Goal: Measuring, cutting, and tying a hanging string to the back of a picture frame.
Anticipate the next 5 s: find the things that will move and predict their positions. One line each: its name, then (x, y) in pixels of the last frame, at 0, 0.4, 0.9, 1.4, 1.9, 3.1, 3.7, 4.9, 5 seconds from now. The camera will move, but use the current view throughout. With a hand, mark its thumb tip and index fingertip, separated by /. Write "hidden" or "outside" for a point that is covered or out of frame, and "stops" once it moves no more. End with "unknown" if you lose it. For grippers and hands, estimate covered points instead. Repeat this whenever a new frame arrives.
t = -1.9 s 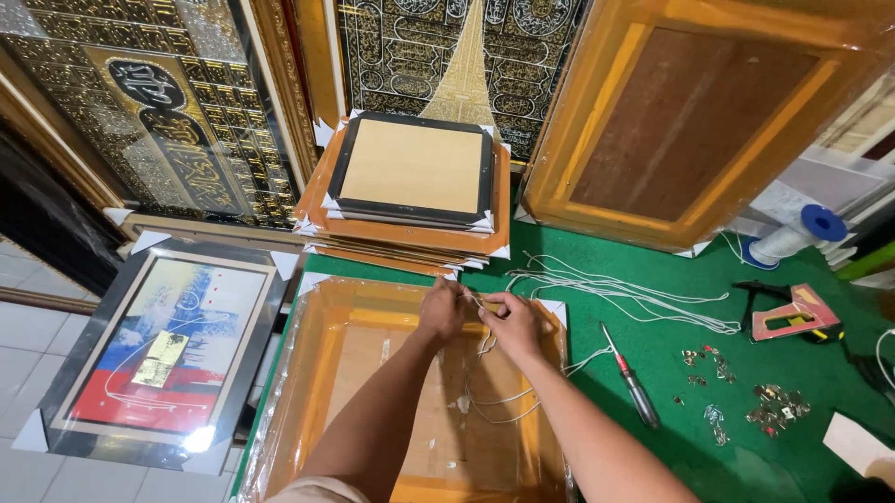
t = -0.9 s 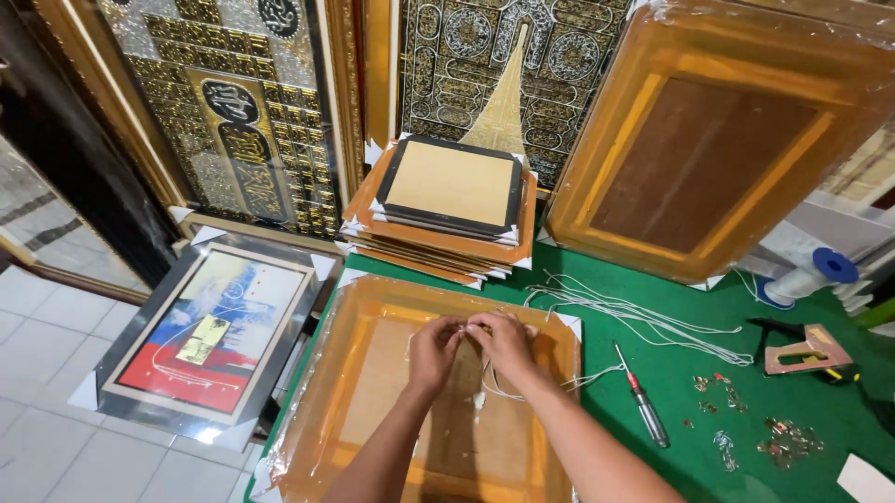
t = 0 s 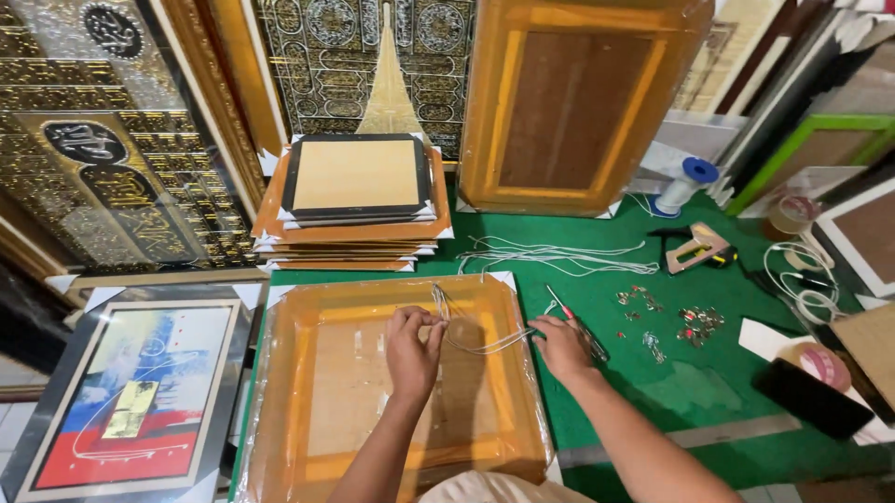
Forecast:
white hanging string: (475, 347) (489, 297) (465, 287) (451, 296) (471, 268) (544, 278) (484, 366) (478, 414) (478, 414)
left hand: (443, 324)/(438, 325) (449, 301)/(444, 308) (438, 288)/(432, 295) (442, 295)/(444, 294) (461, 360)/(451, 326) (430, 252)/(435, 246) (458, 462)/(459, 459) outside outside
right hand: (536, 336)/(528, 327) (531, 315)/(527, 318) (499, 277)/(494, 284) (451, 302)/(438, 288) (527, 239)/(501, 224) (663, 283)/(634, 263) (524, 422)/(512, 410) (491, 488)/(489, 478) (486, 493)/(482, 485)

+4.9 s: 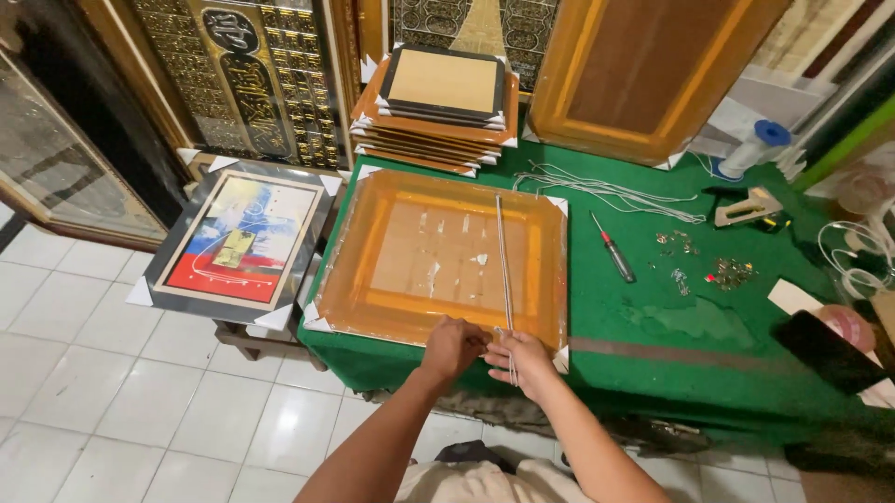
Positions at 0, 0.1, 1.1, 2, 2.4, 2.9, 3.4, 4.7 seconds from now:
right hand: (503, 332)/(503, 334) (498, 336)/(496, 337) (495, 349)/(497, 348) stops

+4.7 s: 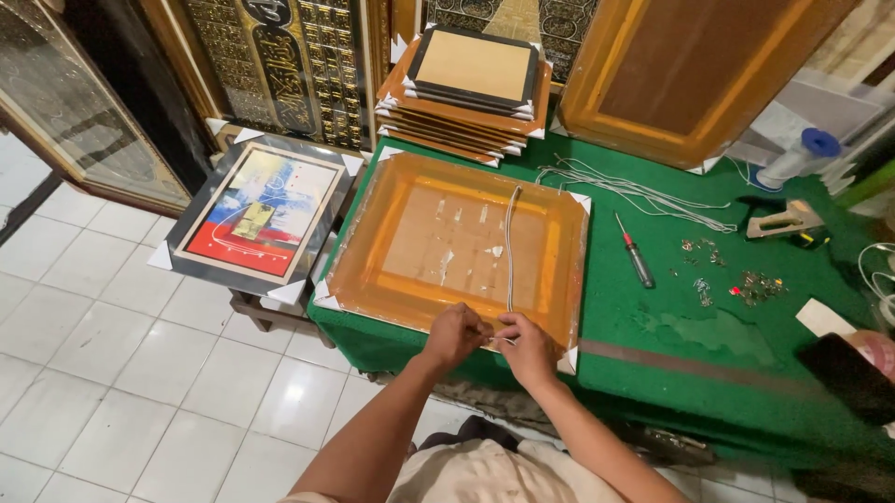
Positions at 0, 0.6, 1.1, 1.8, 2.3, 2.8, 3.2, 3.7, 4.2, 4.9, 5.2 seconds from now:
left hand: (487, 339)/(485, 334) (496, 320)/(507, 311) (494, 318)/(495, 312) (498, 325)/(499, 315) (494, 321)/(496, 314) (493, 321)/(496, 320) (493, 305)/(490, 316) (480, 296)/(472, 321) (481, 340)/(484, 327) stops
right hand: (496, 344)/(499, 321) (510, 289)/(506, 287) (526, 296)/(526, 280) (503, 333)/(502, 330) (501, 332)/(501, 317) (491, 327)/(495, 316) (503, 316)/(510, 304) (512, 301)/(514, 298) (495, 344)/(500, 336) (497, 346)/(506, 339) (502, 346)/(506, 339)

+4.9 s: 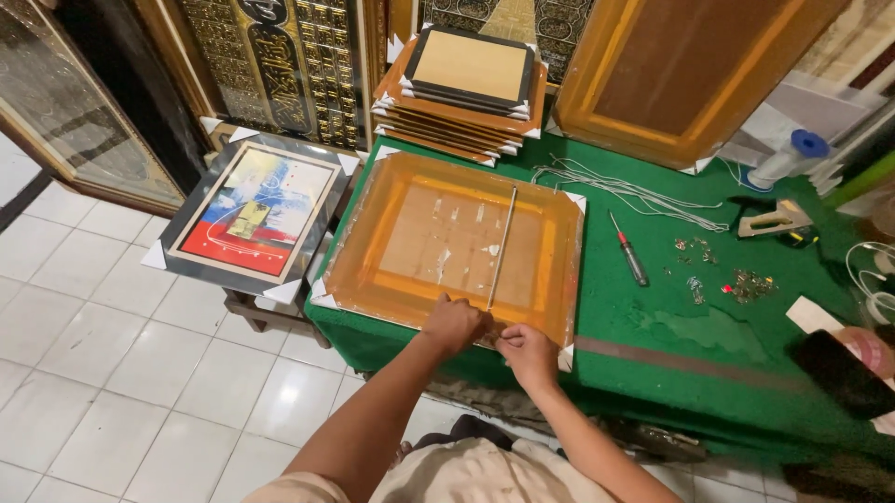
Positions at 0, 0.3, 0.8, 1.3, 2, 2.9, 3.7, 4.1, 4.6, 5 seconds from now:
white hanging string: (501, 258) (501, 259) (505, 260) (507, 239) (504, 234) (504, 234) (504, 234) (504, 234) (504, 234) (501, 250)
black-handled scissors: hidden hidden hidden hidden hidden hidden (833, 262) (705, 257) (570, 285) (579, 333)
left hand: (482, 330)/(477, 333) (478, 330)/(480, 327) (493, 329)/(489, 325) (545, 286)/(547, 287) (595, 300)/(590, 306) (728, 282)/(726, 279) (744, 253)/(742, 253) (684, 219)/(701, 258) (583, 253)/(594, 264) (547, 301)/(543, 290)
right hand: (495, 342)/(503, 335) (500, 342)/(504, 335) (506, 334)/(511, 327) (554, 274)/(571, 269) (621, 300)/(626, 294) (848, 287)/(832, 286) (841, 281)/(850, 276) (721, 246)/(711, 235) (569, 302)/(573, 285) (563, 347)/(557, 340)

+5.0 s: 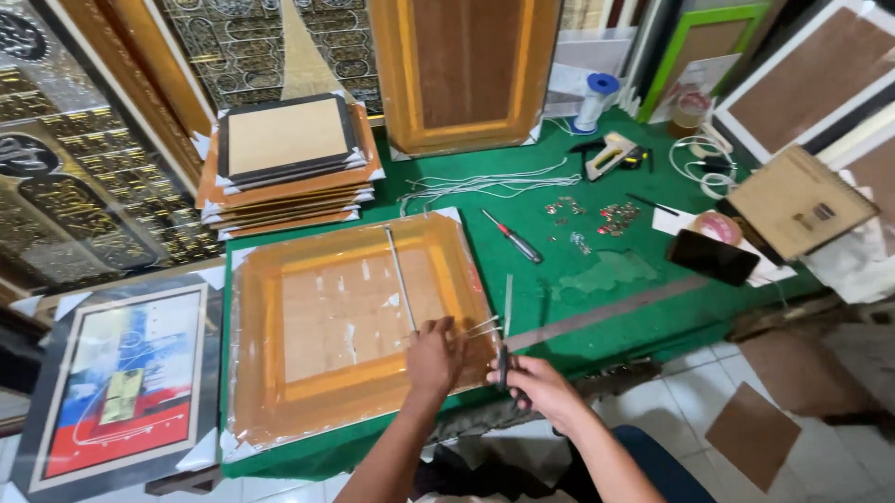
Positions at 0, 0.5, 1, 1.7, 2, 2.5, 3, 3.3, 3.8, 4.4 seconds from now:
white hanging string: (406, 296) (404, 302) (407, 291) (406, 287) (409, 290) (410, 297) (412, 298) (412, 298) (408, 279) (413, 322)
black-handled scissors: (505, 349) (554, 360) (510, 366) (500, 349) (502, 348) (509, 353) (513, 355) (510, 360) (551, 313) (536, 285)
left hand: (465, 333)/(457, 321) (473, 312)/(475, 326) (462, 305)/(462, 306) (467, 315)/(442, 305) (472, 319)/(446, 307) (479, 323)/(453, 307) (476, 324)/(452, 306) (473, 322)/(450, 304) (457, 304)/(437, 293) (418, 318)/(389, 307)
right hand: (497, 372)/(490, 366) (528, 375)/(536, 380) (498, 385)/(503, 386) (484, 363)/(514, 374) (485, 364)/(499, 367) (490, 368)/(504, 368) (494, 368)/(517, 380) (489, 374)/(501, 374) (546, 352)/(565, 350) (560, 284)/(557, 281)

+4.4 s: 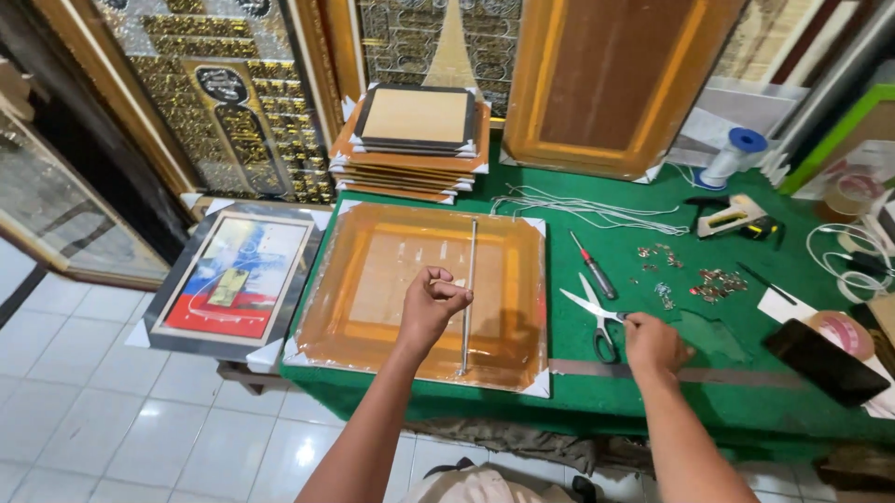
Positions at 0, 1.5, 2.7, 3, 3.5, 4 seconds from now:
left hand: (474, 298)/(452, 280) (448, 381)/(450, 367) (455, 379)/(459, 373) (454, 379)/(458, 370) (449, 380)/(447, 370) (443, 372)/(445, 363)
right hand: (625, 324)/(623, 321) (473, 380)/(473, 374) (468, 378)/(467, 373) (466, 380)/(466, 369) (465, 372)/(458, 362) (455, 367)/(450, 369)

